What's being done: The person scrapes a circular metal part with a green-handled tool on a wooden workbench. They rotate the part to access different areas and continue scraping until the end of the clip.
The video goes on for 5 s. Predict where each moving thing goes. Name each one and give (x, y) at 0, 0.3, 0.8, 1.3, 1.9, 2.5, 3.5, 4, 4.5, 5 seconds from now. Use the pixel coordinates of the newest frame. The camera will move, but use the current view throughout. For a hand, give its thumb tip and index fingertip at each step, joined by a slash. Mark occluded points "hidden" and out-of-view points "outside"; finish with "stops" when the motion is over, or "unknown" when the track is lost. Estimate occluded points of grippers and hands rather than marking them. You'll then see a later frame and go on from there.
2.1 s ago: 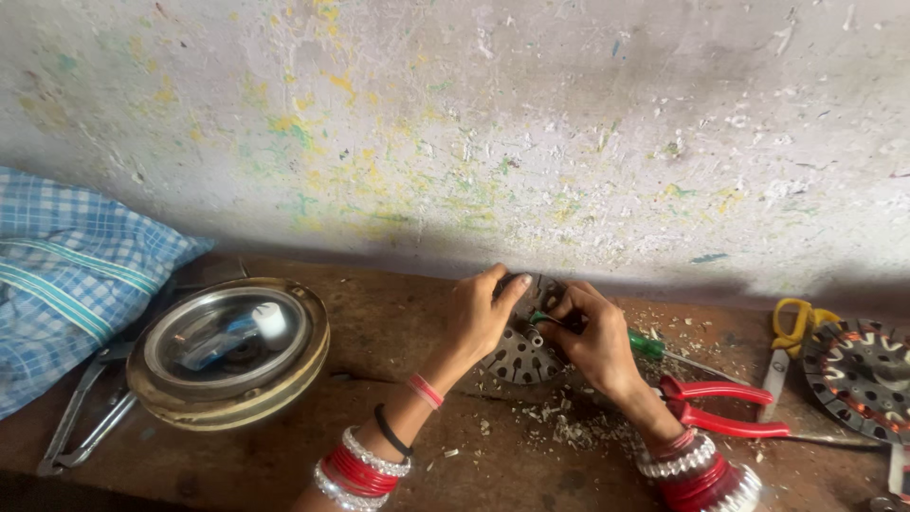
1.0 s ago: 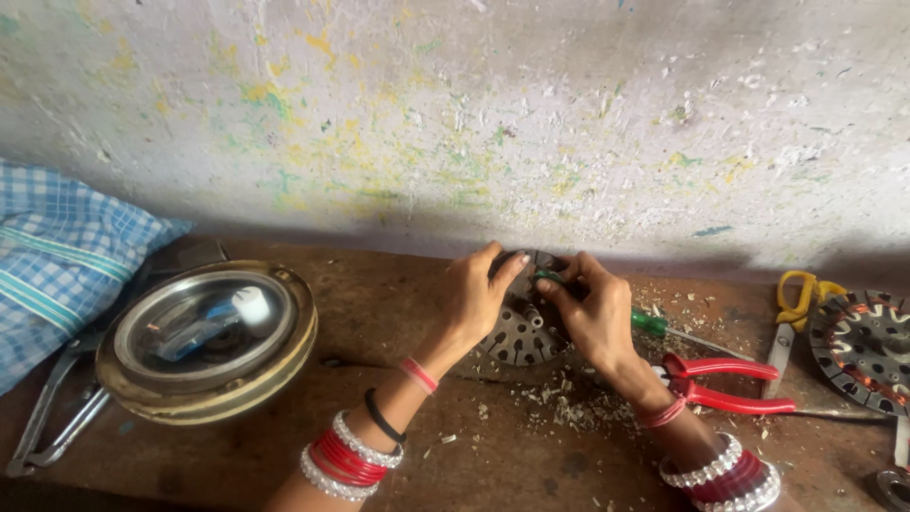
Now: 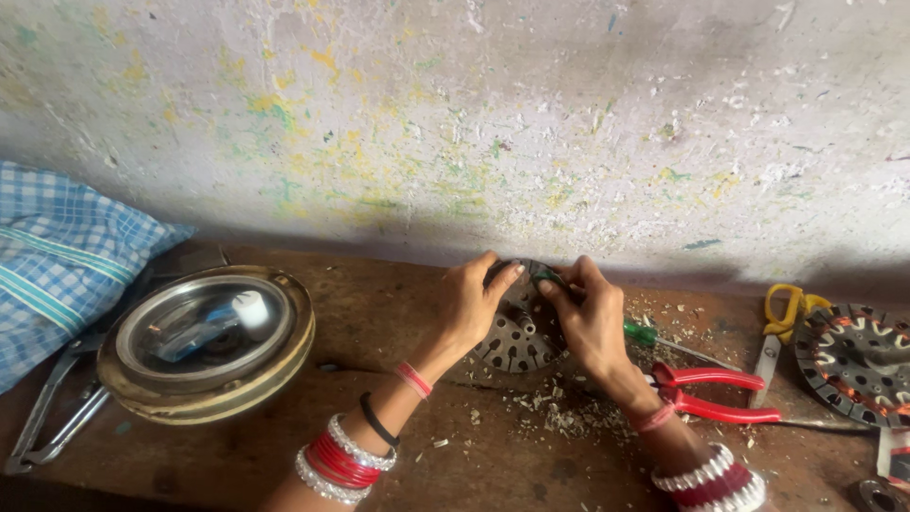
green sandpaper piece: (552, 279) (545, 303) (550, 288) (549, 283) (555, 281) (559, 282) (549, 295) (530, 298) (531, 303) (562, 319)
left hand: (517, 268)/(508, 280) (521, 263)/(511, 272) (514, 270)/(498, 283) (511, 273)/(498, 278) (520, 268)/(499, 256) (522, 270)/(498, 253) (518, 275)/(505, 296) (517, 272)/(497, 300) stops
right hand: (552, 285)/(559, 290) (539, 307)/(552, 303) (548, 291)/(558, 294) (549, 290)/(559, 291) (556, 285)/(567, 291) (554, 288)/(566, 288) (552, 302)/(555, 288) (542, 301)/(545, 299) (548, 304)/(552, 301) (558, 317)/(567, 312)

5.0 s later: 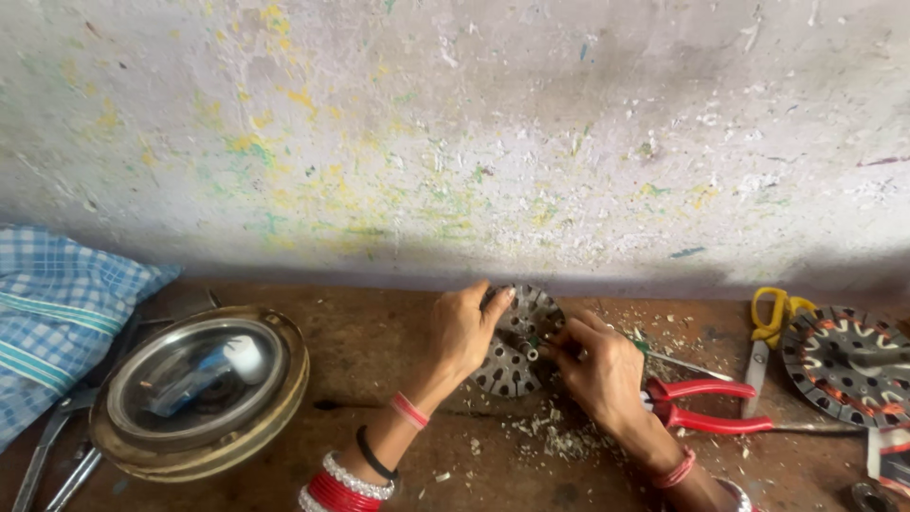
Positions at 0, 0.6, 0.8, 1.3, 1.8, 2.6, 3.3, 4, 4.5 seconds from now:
green sandpaper piece: (552, 344) (516, 320) (550, 344) (541, 336) (531, 311) (553, 326) (556, 341) (565, 310) (555, 331)
left hand: (510, 290)/(486, 323) (506, 298)/(486, 321) (507, 296)/(483, 326) (509, 297)/(490, 327) (509, 299)/(491, 324) (512, 308)/(481, 295) (515, 310)/(495, 311) (511, 308)/(490, 310) (511, 311)/(478, 289)
right hand: (548, 342)/(556, 337) (522, 321)/(537, 320) (541, 340)/(555, 337) (543, 338)/(555, 335) (530, 323)/(548, 325) (553, 323)/(563, 322) (554, 317)/(556, 320) (551, 320)/(562, 330) (550, 317)/(553, 322)

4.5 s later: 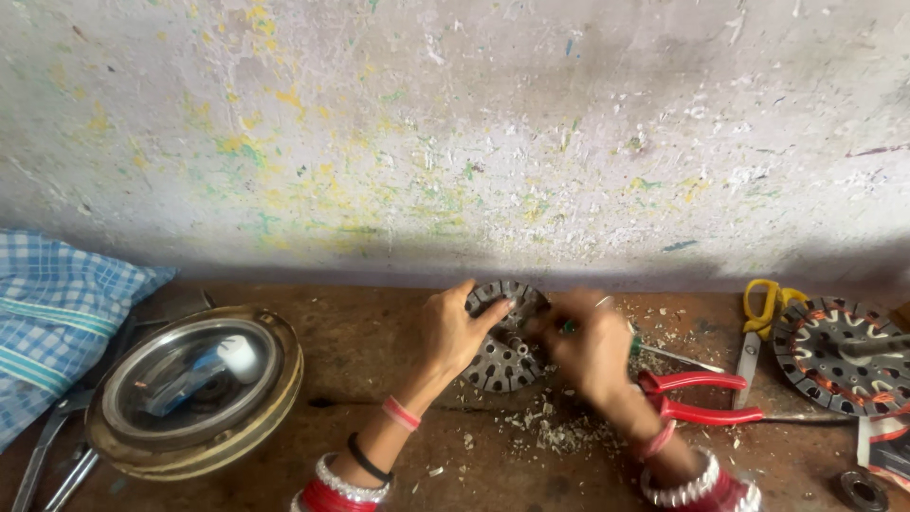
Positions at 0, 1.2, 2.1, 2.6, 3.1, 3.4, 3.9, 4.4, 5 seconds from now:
green sandpaper piece: (547, 326) (553, 308) (539, 332) (536, 330) (529, 330) (531, 329) (534, 337) (553, 330) (531, 360)
left hand: (504, 307)/(471, 284) (505, 302)/(486, 304) stops
right hand: (542, 311)/(545, 316) (568, 303)/(561, 295) (530, 313)/(548, 309) (532, 313)/(550, 314) (535, 314)/(548, 311) (537, 310)/(558, 313) (540, 312)/(553, 315) (547, 317)/(556, 324) (542, 324)/(547, 321)

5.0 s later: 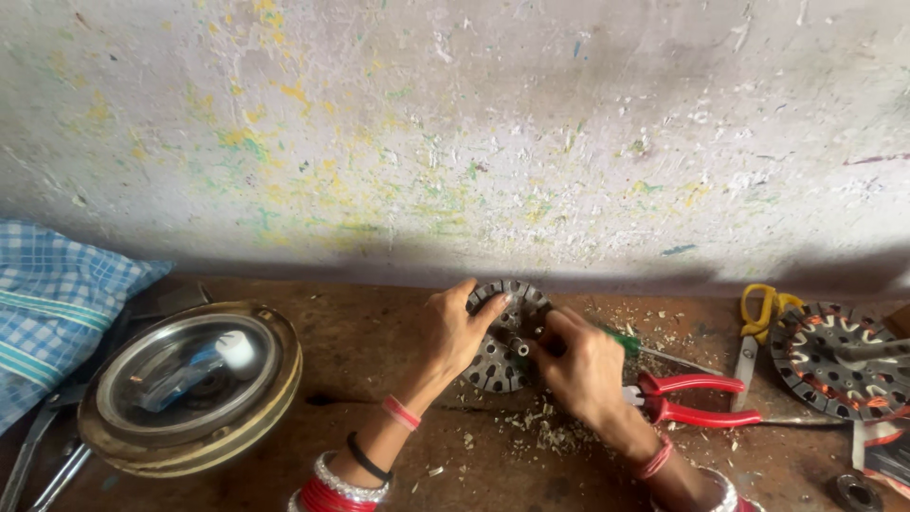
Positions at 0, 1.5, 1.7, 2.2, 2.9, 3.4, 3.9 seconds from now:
green sandpaper piece: (533, 356) (526, 359) (525, 357) (574, 306) (556, 310) (545, 318) (528, 314)
left hand: (504, 297)/(489, 304) (504, 295)/(491, 306) (505, 295)/(482, 315) (490, 287)/(474, 300) (493, 302)/(480, 305) (501, 309)/(477, 319) (498, 295)/(473, 282)
right hand: (544, 320)/(550, 317) (527, 343)/(537, 341) (536, 346)/(546, 343) (557, 313)/(571, 298) (554, 313)/(567, 307) (544, 318)/(554, 309) (526, 319)/(538, 319)

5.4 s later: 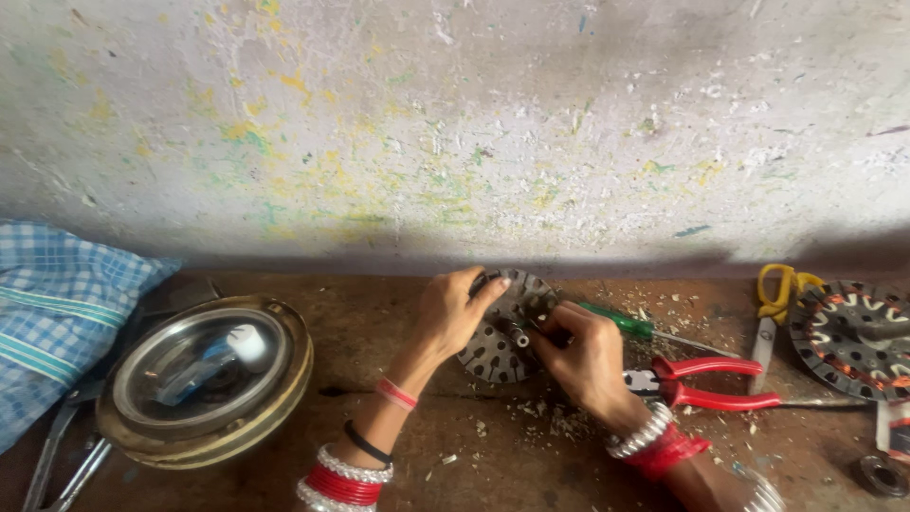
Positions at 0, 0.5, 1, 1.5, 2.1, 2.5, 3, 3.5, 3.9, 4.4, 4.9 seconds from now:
green sandpaper piece: (543, 326) (529, 303) (536, 317) (532, 303) (535, 306) (610, 276) (539, 306) (568, 291) (554, 310) (550, 295) (551, 302)
left hand: (504, 281)/(484, 297) (499, 288)/(485, 300) (496, 284)/(476, 273) (498, 289)/(477, 279) (500, 279)/(483, 269) (506, 318)/(471, 273) (488, 304)/(483, 301) (502, 288)/(493, 300) stops
right hand: (530, 321)/(537, 320) (527, 310)/(536, 314) (525, 312)/(533, 310) (531, 310)/(540, 315) (532, 305)/(538, 307) (622, 259)/(643, 252) (556, 310)/(566, 305) (559, 297)/(569, 294) (547, 296)/(545, 301) (532, 299)/(550, 306) (526, 295)/(544, 305)

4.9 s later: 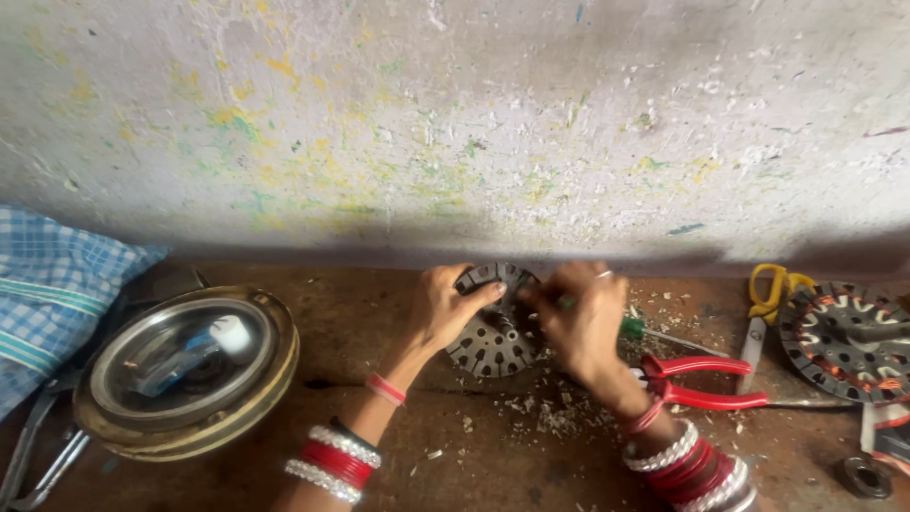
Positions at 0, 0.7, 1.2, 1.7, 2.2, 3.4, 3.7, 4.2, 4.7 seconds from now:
green sandpaper piece: (547, 297) (536, 309) (535, 296) (535, 299) (536, 311) (535, 313) (550, 277) (546, 293) (551, 307)
left hand: (501, 286)/(489, 287) (496, 290)/(487, 296) (503, 285)/(493, 291) (502, 286)/(492, 291) (508, 282)/(477, 258) (503, 289)/(493, 295) (499, 292)/(486, 296) (510, 288)/(488, 281) (506, 289)/(494, 293)
right hand: (522, 290)/(540, 300) (531, 285)/(541, 291) (521, 289)/(540, 298) (521, 289)/(539, 296) (524, 296)/(540, 299) (539, 302)/(557, 292) (565, 280)/(563, 269) (529, 288)/(556, 287) (525, 294)/(557, 296)

